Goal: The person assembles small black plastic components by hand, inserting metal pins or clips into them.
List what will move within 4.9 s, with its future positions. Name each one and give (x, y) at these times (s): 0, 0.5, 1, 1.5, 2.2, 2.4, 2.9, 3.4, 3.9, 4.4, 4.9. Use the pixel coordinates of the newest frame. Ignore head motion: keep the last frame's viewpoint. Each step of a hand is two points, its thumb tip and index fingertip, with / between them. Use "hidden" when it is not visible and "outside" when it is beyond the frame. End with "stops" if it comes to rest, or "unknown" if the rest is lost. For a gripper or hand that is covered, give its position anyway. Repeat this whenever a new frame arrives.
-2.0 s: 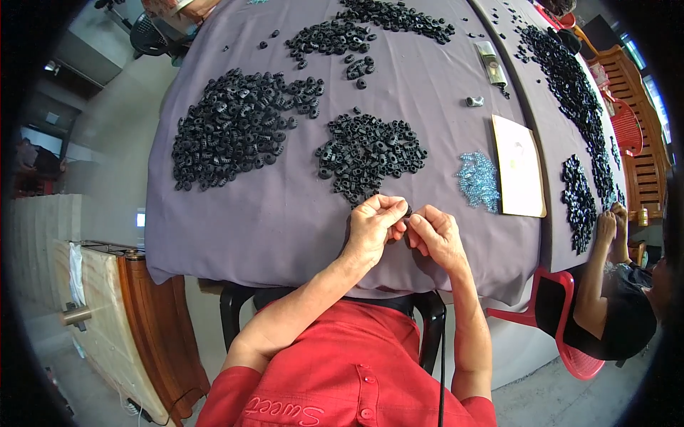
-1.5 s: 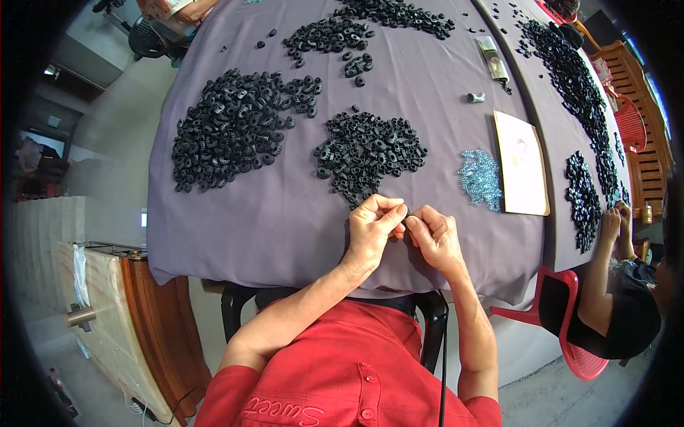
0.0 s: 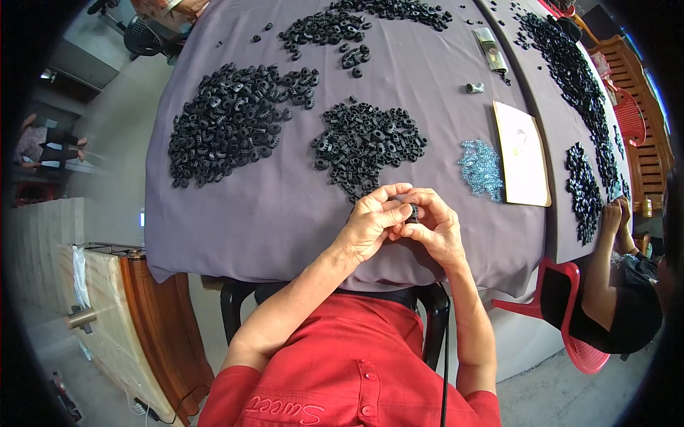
small black plastic assembly: (411, 213) (408, 210) (274, 212) (144, 279) hidden hidden hidden hidden hidden hidden hidden
left hand: (406, 206)/(409, 188) (403, 203)/(408, 189) (268, 188)/(282, 184) (133, 270)/(136, 268) (181, 272)/(185, 269) (165, 276)/(160, 275) (237, 203)/(235, 192) (183, 276)/(178, 270) (247, 256)/(243, 253) (259, 260)/(257, 258) (266, 266)/(265, 262)
right hand: (402, 227)/(407, 202) (409, 217)/(416, 184) (425, 204)/(423, 191) (426, 202)/(424, 190) (425, 201)/(425, 189) (424, 203)/(424, 192) (414, 210)/(414, 200) (419, 211)/(419, 201) (438, 212)/(437, 204) (447, 210)/(448, 203) (445, 205)/(446, 198)

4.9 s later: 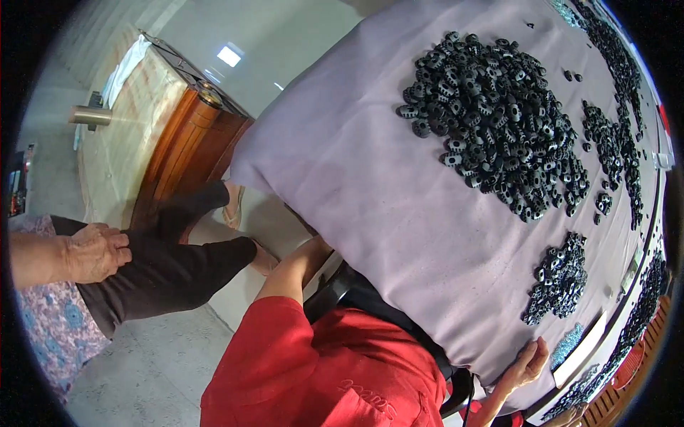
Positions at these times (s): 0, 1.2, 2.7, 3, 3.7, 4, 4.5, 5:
left hand: (344, 225)/(344, 220) (306, 211)/(310, 207) (531, 305)/(538, 306) unknown
right hand: (534, 345)/(538, 340) (534, 341)/(538, 334) (541, 352)/(555, 347) (540, 355)/(553, 352) (543, 351)/(548, 350) (541, 353)/(547, 353) (541, 353)/(546, 351) (542, 347)/(545, 343)

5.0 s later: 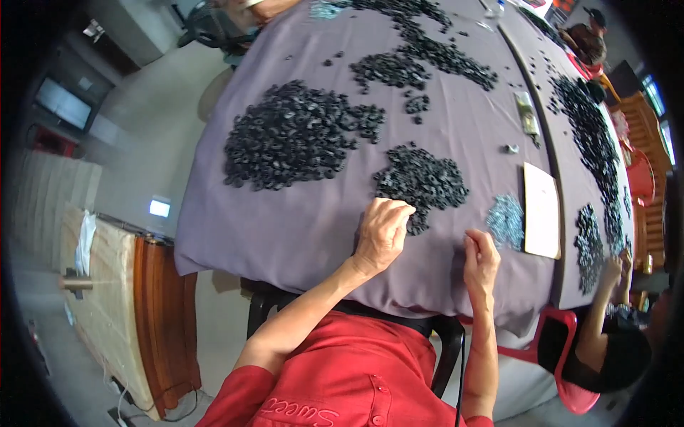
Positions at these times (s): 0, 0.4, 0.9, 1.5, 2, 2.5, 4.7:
left hand: (404, 218)/(410, 210) (453, 242)/(454, 237) (467, 240)/(462, 238) (461, 233)/(454, 239) (441, 235)/(438, 240) (376, 213)/(377, 206) (394, 233)/(399, 227)
right hand: (471, 240)/(470, 235) (460, 245)/(458, 240) (471, 248)/(470, 242) (493, 242)/(500, 232) (460, 247)/(461, 245) (458, 245)/(462, 242) (423, 253)/(425, 246)

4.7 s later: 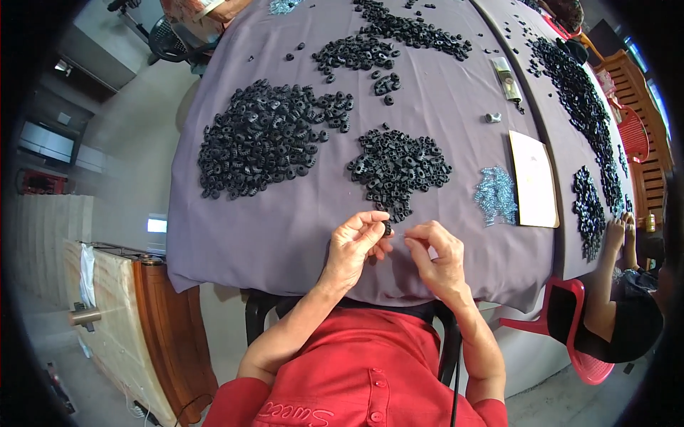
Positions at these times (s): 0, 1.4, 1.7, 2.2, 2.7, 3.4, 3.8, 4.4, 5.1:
black plastic housing piece: (387, 228) (350, 227) (359, 228) (426, 224) (426, 225) (425, 229) (424, 230) (424, 239) (425, 238)
small black plastic insert: hidden hidden hidden (439, 226) (432, 229) (429, 232) (426, 233) (427, 241) hidden
left hand: (379, 223)/(385, 216) (336, 225)/(341, 217) (348, 226)/(351, 219) (419, 222)/(418, 218) (418, 222)/(419, 219) (418, 227)/(420, 225) (418, 229)/(419, 226) (416, 227)/(413, 216) (422, 228)/(423, 216)
right hand: (412, 241)/(413, 234) (370, 222)/(365, 213) (386, 217)/(381, 210) (442, 227)/(441, 222) (434, 230)/(435, 227) (434, 231)/(434, 230) (429, 233)/(431, 235) (424, 246)/(429, 233) (418, 251)/(419, 230)

